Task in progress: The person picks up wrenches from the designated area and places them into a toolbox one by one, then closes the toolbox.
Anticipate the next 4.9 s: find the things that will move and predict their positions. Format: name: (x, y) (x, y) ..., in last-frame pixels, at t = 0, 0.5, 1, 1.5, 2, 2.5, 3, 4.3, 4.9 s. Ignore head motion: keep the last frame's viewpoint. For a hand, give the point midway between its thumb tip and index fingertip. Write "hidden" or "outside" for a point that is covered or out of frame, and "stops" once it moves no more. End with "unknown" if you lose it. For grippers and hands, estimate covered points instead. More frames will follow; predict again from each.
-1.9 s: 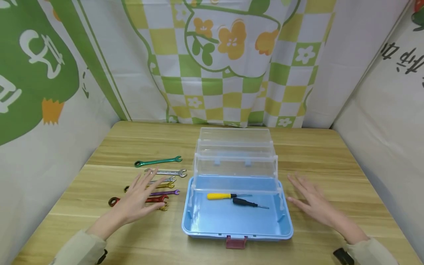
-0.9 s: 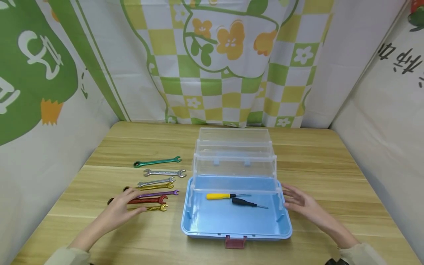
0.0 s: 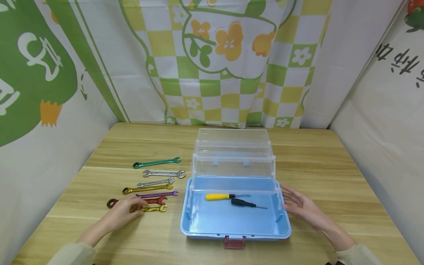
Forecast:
gold ratchet wrench: (147, 209) (148, 208) (147, 209) (145, 212) (146, 210) (149, 205) (153, 197) (187, 172) (207, 172)
left hand: (143, 207) (143, 206) (144, 207) (142, 210) (143, 210) (145, 206) (148, 198) (184, 174) (203, 173)

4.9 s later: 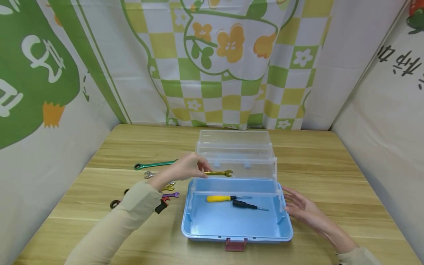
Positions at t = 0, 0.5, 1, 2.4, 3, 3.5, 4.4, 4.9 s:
gold ratchet wrench: (209, 174) (226, 174) (237, 174) (237, 176) (238, 175) (234, 174) stops
left hand: (204, 174) (220, 175) (231, 175) (232, 175) (231, 175) (231, 174) (212, 173) (190, 179)

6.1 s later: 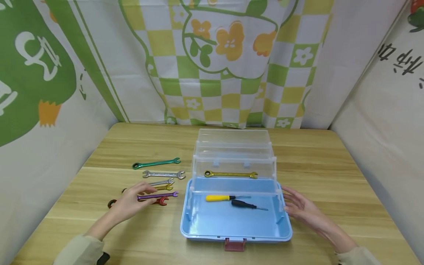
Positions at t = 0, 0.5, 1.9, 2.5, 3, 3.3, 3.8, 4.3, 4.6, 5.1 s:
red ratchet wrench: (154, 202) (154, 202) (140, 202) (139, 203) (138, 205) (138, 206) (140, 205) (145, 199) (151, 195) (162, 186)
left hand: (153, 194) (146, 197) (146, 200) (146, 201) (145, 203) (144, 204) (143, 203) (146, 198) (151, 194) (162, 185)

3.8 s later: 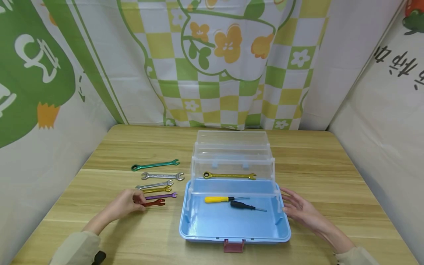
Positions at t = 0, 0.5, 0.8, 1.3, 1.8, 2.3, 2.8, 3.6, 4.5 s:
red ratchet wrench: (139, 205) (144, 200) (150, 196) (161, 186) (180, 176) (197, 171) (216, 170) (238, 177) (245, 181)
left hand: (142, 205) (145, 199) (150, 196) (161, 187) (178, 178) (196, 173) (214, 172) (235, 178) (243, 183)

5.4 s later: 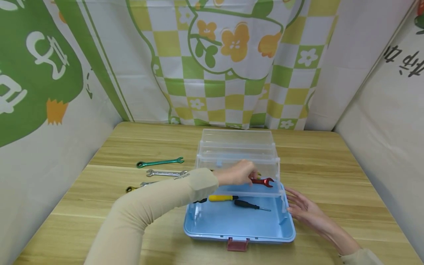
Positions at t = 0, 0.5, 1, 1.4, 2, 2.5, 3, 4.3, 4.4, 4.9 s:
red ratchet wrench: (250, 180) (250, 180) (248, 180) (242, 179) stops
left hand: (247, 182) (247, 180) (246, 179) (244, 181) (233, 174) (218, 173) (193, 173) (163, 187) (161, 189) (159, 192)

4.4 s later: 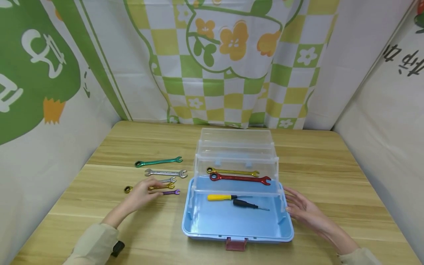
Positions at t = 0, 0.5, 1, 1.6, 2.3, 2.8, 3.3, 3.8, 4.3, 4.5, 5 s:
purple ratchet wrench: (164, 193) (164, 193) (157, 193) (158, 193) (158, 195) (157, 190) (158, 187) (168, 181) (183, 176) (189, 175) (206, 170)
left hand: (160, 189) (157, 191) (155, 192) (154, 192) (153, 194) (151, 191) (151, 188) (157, 185) (170, 180) (176, 177) (193, 173)

